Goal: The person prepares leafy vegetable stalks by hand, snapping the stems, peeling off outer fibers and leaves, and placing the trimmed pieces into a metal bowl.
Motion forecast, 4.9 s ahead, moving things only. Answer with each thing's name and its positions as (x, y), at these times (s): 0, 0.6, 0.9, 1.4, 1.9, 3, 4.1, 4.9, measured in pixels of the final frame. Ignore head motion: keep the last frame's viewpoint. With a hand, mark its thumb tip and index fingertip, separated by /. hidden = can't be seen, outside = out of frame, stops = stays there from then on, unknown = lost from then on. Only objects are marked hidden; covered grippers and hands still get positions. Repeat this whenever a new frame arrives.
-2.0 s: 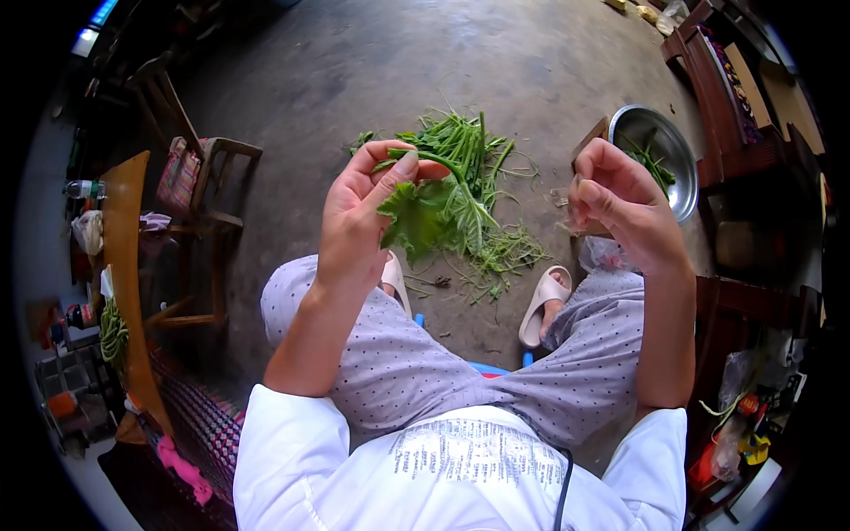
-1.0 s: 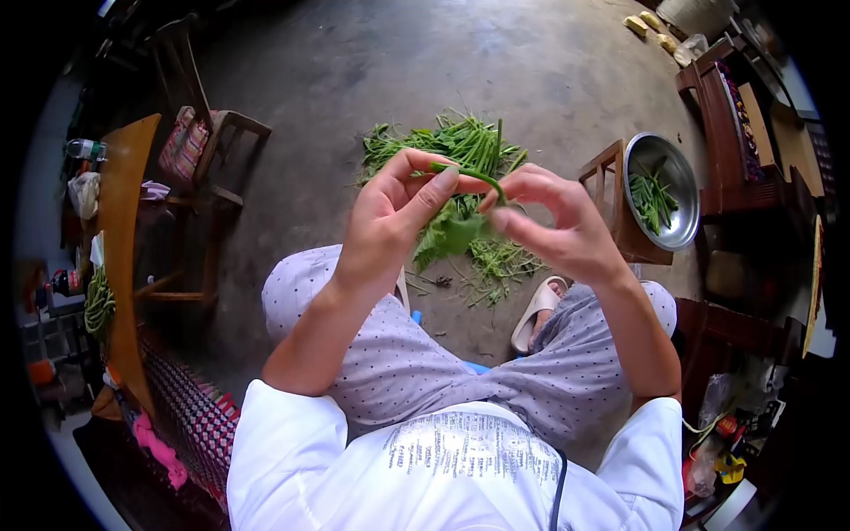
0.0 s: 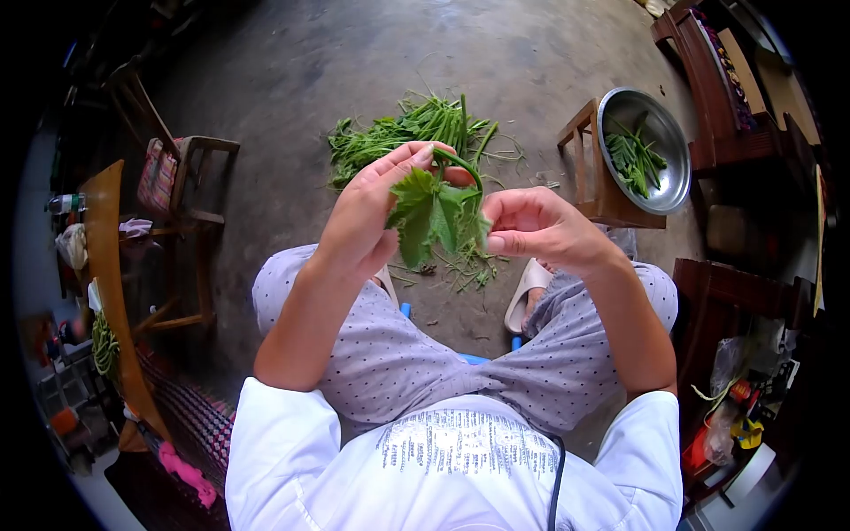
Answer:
short curved shoot with broad leaf: (441, 202) (506, 191) (632, 154) (632, 154) (632, 154) hidden hidden hidden
long green stalk with leafy tip: (482, 146) (482, 146) (482, 146) (482, 146) (488, 155) (477, 209) (469, 210) (461, 211)
left hand: (422, 145)/(447, 146) (476, 151)/(484, 134) (388, 108)/(385, 107) (482, 169)/(478, 163) (493, 156)/(485, 150) (479, 196)/(478, 175) (456, 192)/(467, 172) (402, 158)/(422, 139)
right hand: (491, 246)/(478, 236) (545, 185)/(542, 179) (664, 150)/(675, 136) (581, 170)/(583, 151) (597, 158)/(599, 143) (532, 209)/(520, 189) (493, 210)/(489, 201) (541, 164)/(525, 160)

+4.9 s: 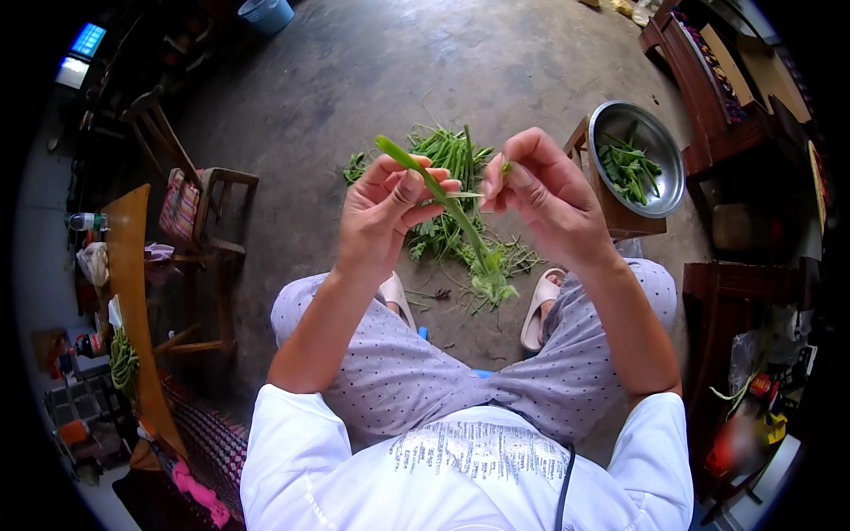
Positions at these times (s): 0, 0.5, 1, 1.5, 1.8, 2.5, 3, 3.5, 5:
long green stalk with leafy tip: (454, 210) (435, 201) (404, 196) (356, 194) (389, 217) (464, 221) (460, 219) (460, 218) (406, 202)
left hand: (408, 175)/(423, 160) (348, 154)/(366, 143) (310, 155)/(323, 146) (261, 168)/(271, 153) (328, 181)/(345, 169) (463, 233)/(463, 213) (461, 221)/(458, 205) (461, 222)/(463, 205) (319, 164)/(342, 152)
right hand: (516, 169)/(503, 167) (518, 192)/(512, 193) (523, 241)/(514, 234) (592, 252)/(591, 249) (526, 213)/(531, 203) (481, 216)/(475, 205) (477, 207)/(468, 196) (478, 209)/(469, 196) (571, 230)/(567, 231)

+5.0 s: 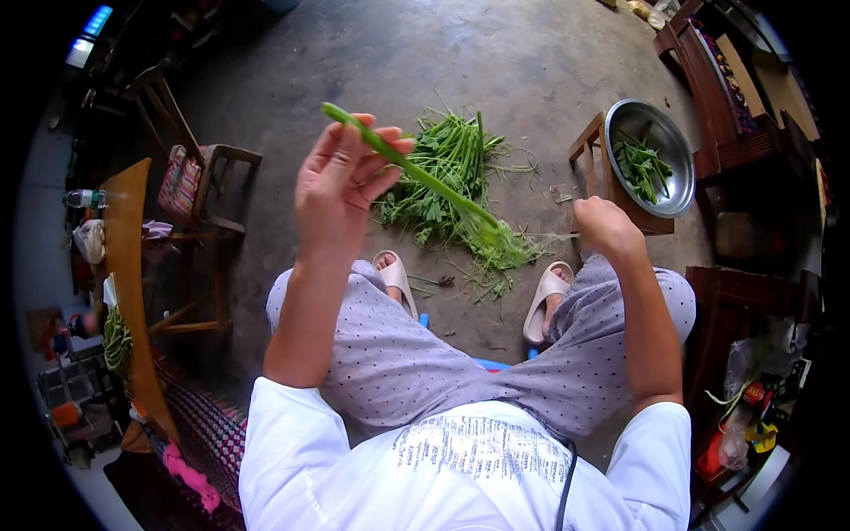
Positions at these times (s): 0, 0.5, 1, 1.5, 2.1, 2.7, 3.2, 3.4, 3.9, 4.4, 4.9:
long green stalk with leafy tip: (428, 181) (456, 206) (484, 201) (479, 193) (475, 205) (401, 160) (358, 174) (434, 206) (499, 199) (486, 193) (476, 209)
left hand: (344, 131)/(369, 121) (457, 203)/(466, 193) (478, 209)/(484, 190) (473, 200)/(477, 182) (435, 154)/(456, 155) (312, 120)/(336, 108) (336, 142)/(362, 131) (433, 184)/(447, 177) (483, 208)/(491, 187) (480, 195)/(487, 181) (449, 156)/(467, 150)
right hand: (587, 222)/(583, 223) (509, 189)/(508, 180) (509, 196)/(509, 185) (508, 176)/(492, 181) (519, 157)/(500, 155) (529, 233)/(524, 231) (545, 230)/(549, 224) (514, 211)/(531, 213) (526, 193)/(522, 193) (507, 195)/(494, 200) (540, 167)/(524, 169)

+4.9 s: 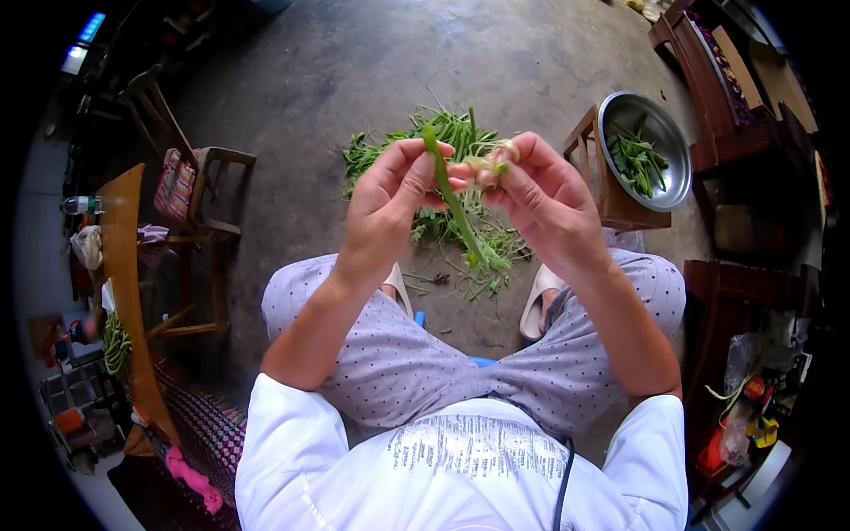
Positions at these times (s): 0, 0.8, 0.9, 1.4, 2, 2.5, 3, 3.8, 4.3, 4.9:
long green stalk with leafy tip: (456, 208) (431, 173) (458, 184) (469, 196) (464, 194) (465, 200) (457, 209) (476, 225) (469, 209) (469, 198)
left hand: (427, 154)/(447, 148) (424, 185)/(431, 165) (440, 192)/(451, 177) (447, 197)/(464, 186) (441, 194)/(461, 179) (449, 188)/(462, 171) (409, 156)/(422, 136) (449, 187)/(456, 169) (454, 190)/(457, 166) (456, 192)/(462, 170)
right hand: (519, 163)/(503, 166) (490, 188)/(494, 178) (493, 185)/(490, 175) (494, 192)/(487, 191) (492, 191)/(484, 190) (492, 180)/(484, 185) (538, 159)/(526, 158) (480, 189)/(474, 187) (477, 192)/(472, 185) (484, 191)/(485, 183)

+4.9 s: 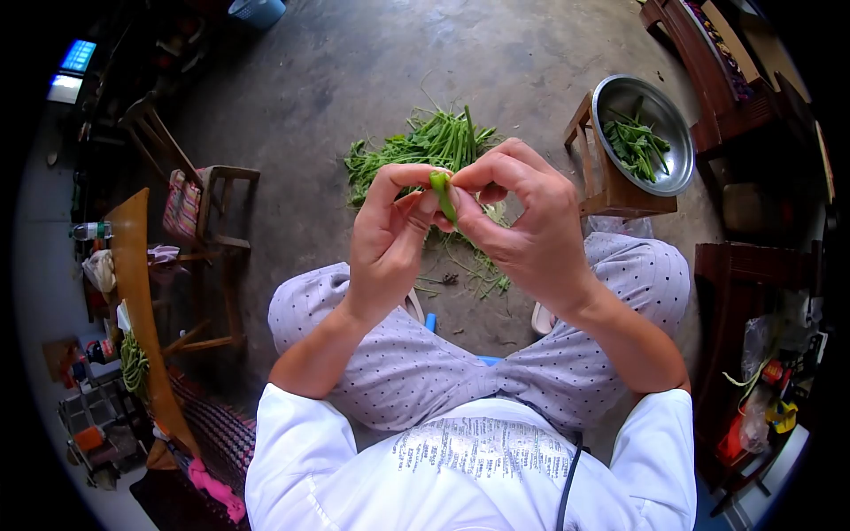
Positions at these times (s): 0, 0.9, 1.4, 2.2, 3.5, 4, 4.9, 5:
long green stalk with leafy tip: (446, 202) (408, 198) (315, 194) (416, 214) (407, 194) (387, 191) (400, 202) (406, 205)
left hand: (433, 196)/(437, 174) (355, 169)/(365, 142) (231, 181)/(232, 152) (369, 186)/(383, 163) (400, 197)/(399, 174) (348, 175)/(355, 155) (338, 176)/(358, 167) (338, 179)/(355, 168)
right hand: (460, 194)/(460, 185) (468, 199)/(466, 195) (567, 216)/(563, 212) (428, 207)/(424, 196) (433, 205)/(438, 187) (461, 161)/(446, 172) (452, 237)/(450, 209) (442, 243)/(443, 219)

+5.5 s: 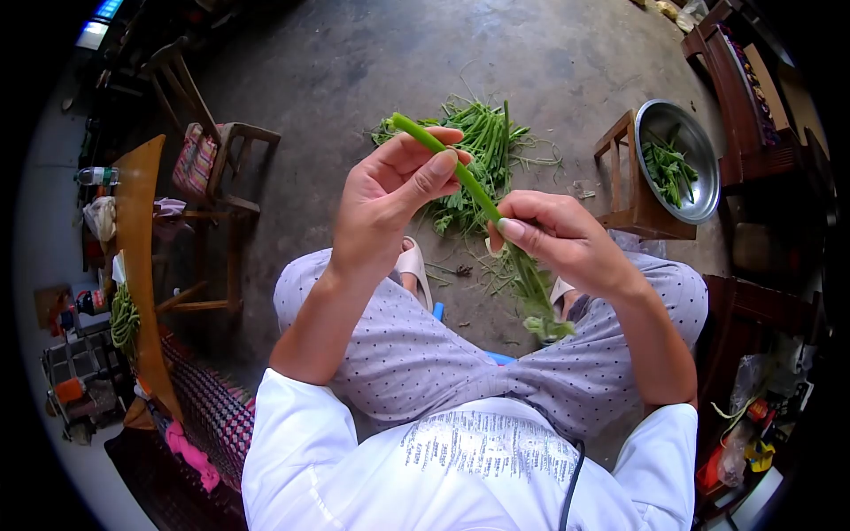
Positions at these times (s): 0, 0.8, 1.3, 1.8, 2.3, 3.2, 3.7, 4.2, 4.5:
long green stalk with leafy tip: (487, 208) (486, 206) (479, 205) (480, 200) (482, 200) (487, 185) (478, 178) (456, 171) (401, 163)
left hand: (440, 153)/(447, 130) (453, 165)/(464, 164) (467, 177)/(461, 172) (473, 177)/(464, 176) (474, 179)/(464, 177) (490, 190)/(479, 171) (465, 171)/(457, 148) (404, 144)/(407, 124) (314, 136)/(318, 112)
right hand: (501, 227)/(499, 239) (499, 204)/(496, 201) (497, 206)/(498, 199) (500, 204)/(505, 199) (504, 204)/(507, 202) (506, 201)/(521, 191) (522, 174)/(520, 173) (558, 179)/(559, 180) (599, 197)/(607, 195)

